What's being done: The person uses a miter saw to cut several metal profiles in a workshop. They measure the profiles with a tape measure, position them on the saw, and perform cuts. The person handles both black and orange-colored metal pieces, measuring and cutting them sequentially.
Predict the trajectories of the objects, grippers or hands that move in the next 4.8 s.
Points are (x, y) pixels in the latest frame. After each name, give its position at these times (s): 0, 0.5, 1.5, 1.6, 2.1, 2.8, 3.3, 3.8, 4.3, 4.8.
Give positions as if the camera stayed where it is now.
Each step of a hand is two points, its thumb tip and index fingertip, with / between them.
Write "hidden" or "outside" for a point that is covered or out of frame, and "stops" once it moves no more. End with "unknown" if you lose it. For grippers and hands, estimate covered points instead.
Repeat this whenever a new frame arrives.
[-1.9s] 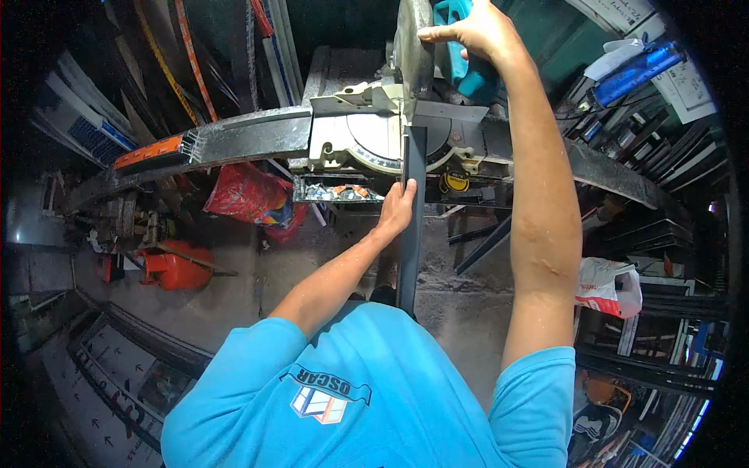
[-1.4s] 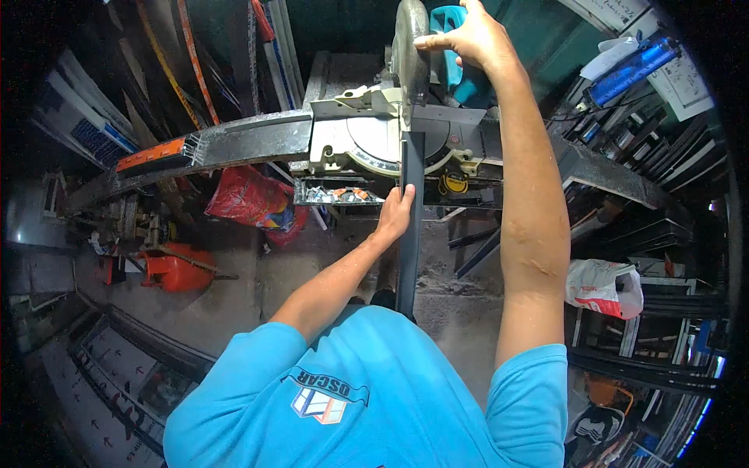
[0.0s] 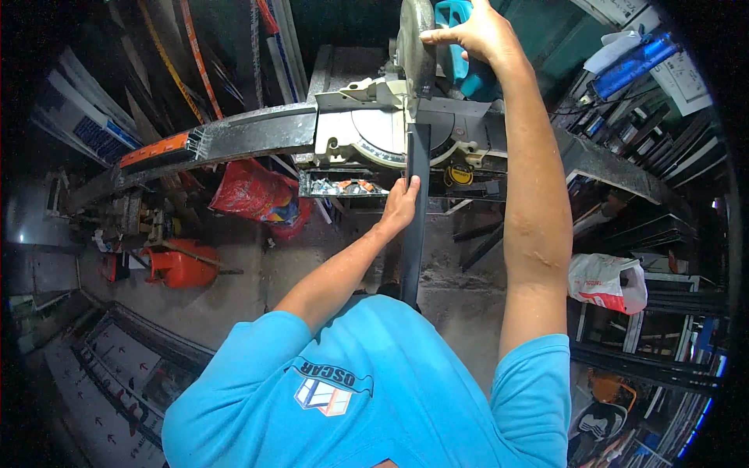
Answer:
miter saw head with teal handle: (438, 47) (436, 50) (437, 53) (437, 53) (436, 55) (436, 59) (436, 61) (436, 64) stops
right hand: (428, 36)/outside (427, 40)/(467, 3) (427, 44)/(467, 8) (427, 44)/(467, 10) (421, 50)/(466, 9) (420, 55)/(467, 13) (422, 60)/(470, 15) (423, 63)/(468, 21) (422, 66)/(469, 24) (421, 71)/(471, 26)

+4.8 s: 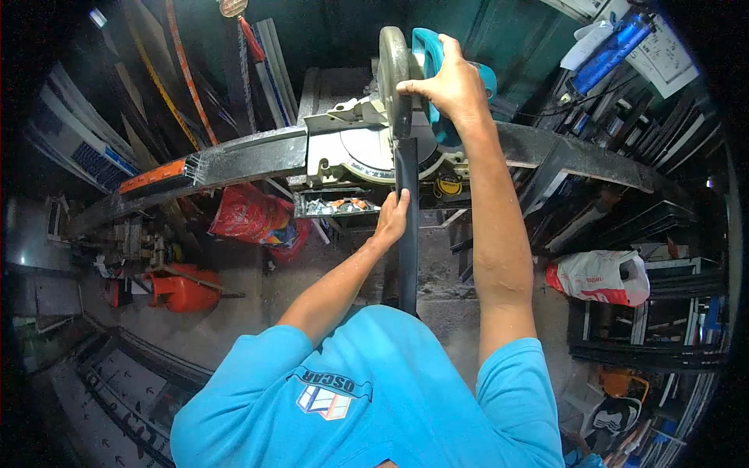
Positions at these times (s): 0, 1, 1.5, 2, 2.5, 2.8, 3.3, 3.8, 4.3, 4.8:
black metal profile: (408, 226) (334, 219) (277, 230) (293, 193) (302, 152) (305, 151) (298, 143) (303, 138) stops
miter saw head with teal handle: (415, 84) (411, 56) (415, 47) stops
left hand: (405, 188)/(400, 204) (307, 198)/(329, 202) (286, 202)/(285, 206) (339, 168)/(320, 178) (351, 143)/(325, 146) (350, 144)/(330, 142) (329, 151)/(330, 134) (328, 142)/(325, 123) stops
right hand: (400, 88)/(444, 39) (404, 23)/outside (378, 178)/(379, 163) (343, 207)/(348, 197) (374, 268)/(375, 260) (394, 275)/(396, 267) (408, 271)/(407, 261) (408, 282)/(410, 273) (405, 301)/(408, 289) (394, 309)/(384, 287)

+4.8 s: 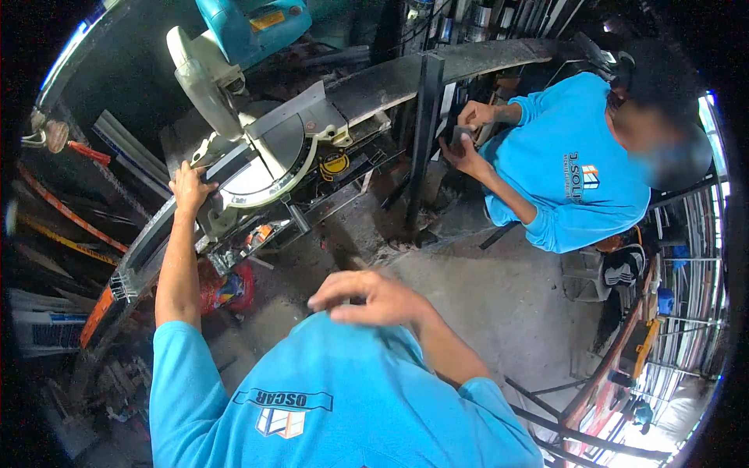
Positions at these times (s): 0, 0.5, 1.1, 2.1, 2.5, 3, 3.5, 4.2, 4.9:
miter saw head with teal handle: (221, 61) (221, 61) (221, 61) (221, 61) (221, 61) (223, 73) (232, 80) (233, 86) hidden
right hand: (335, 322)/(315, 306) outside outside (162, 136)/(146, 113) (174, 24)/outside (189, 19)/outside (195, 1)/(207, 5) (197, 0)/(208, 4) unknown

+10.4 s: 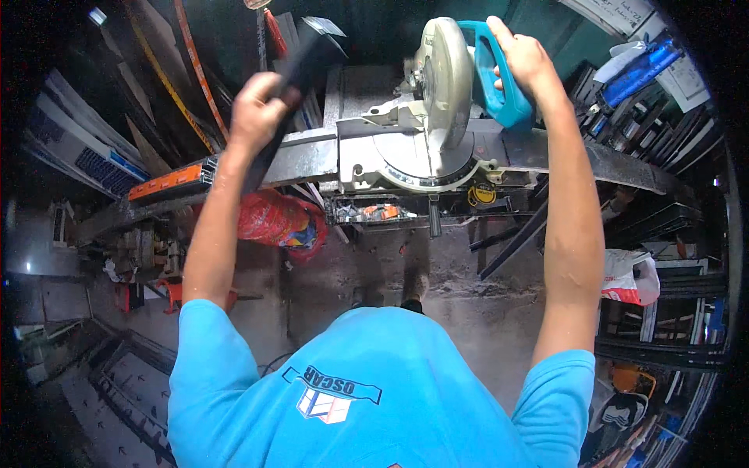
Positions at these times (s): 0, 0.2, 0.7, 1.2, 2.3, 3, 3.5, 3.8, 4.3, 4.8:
black metal profile: (279, 111) (266, 142) (340, 147) (324, 145) (333, 140) stops
miter saw head with teal handle: (466, 80) (468, 70) (466, 64) (466, 72) (459, 84) (470, 75) (467, 92) (464, 96) stops
left hand: (295, 95)/(288, 85) (228, 80)/(222, 87) (270, 134)/(271, 147) (362, 151)/(358, 132) (374, 146)/(368, 130) (374, 146)/(371, 129) (374, 137)/(374, 128) (374, 132)/(374, 128) (374, 138)/(372, 127) (375, 141)/(372, 129)
right hand: (492, 21)/(499, 54) outside/(499, 34) outside/(499, 17) outside/(487, 12) outside outside/(496, 32) (527, 51)/(512, 91) (529, 60)/(510, 98) stops

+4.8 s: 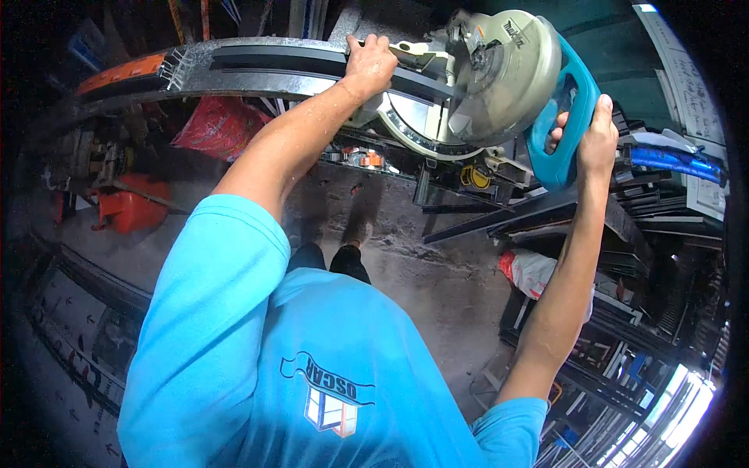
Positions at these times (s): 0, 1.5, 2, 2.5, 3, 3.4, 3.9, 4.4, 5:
miter saw head with teal handle: (521, 84) (532, 93) (539, 96) (522, 86) (521, 84) (521, 85) stops
right hand: (607, 97)/(567, 112) (628, 52)/(587, 61) (618, 76)/(582, 97) (607, 103)/(565, 117) (609, 101)/(566, 117) (609, 104)/(567, 118) (603, 107)/(565, 118) (600, 112)/(561, 122) (600, 102)/(561, 113)

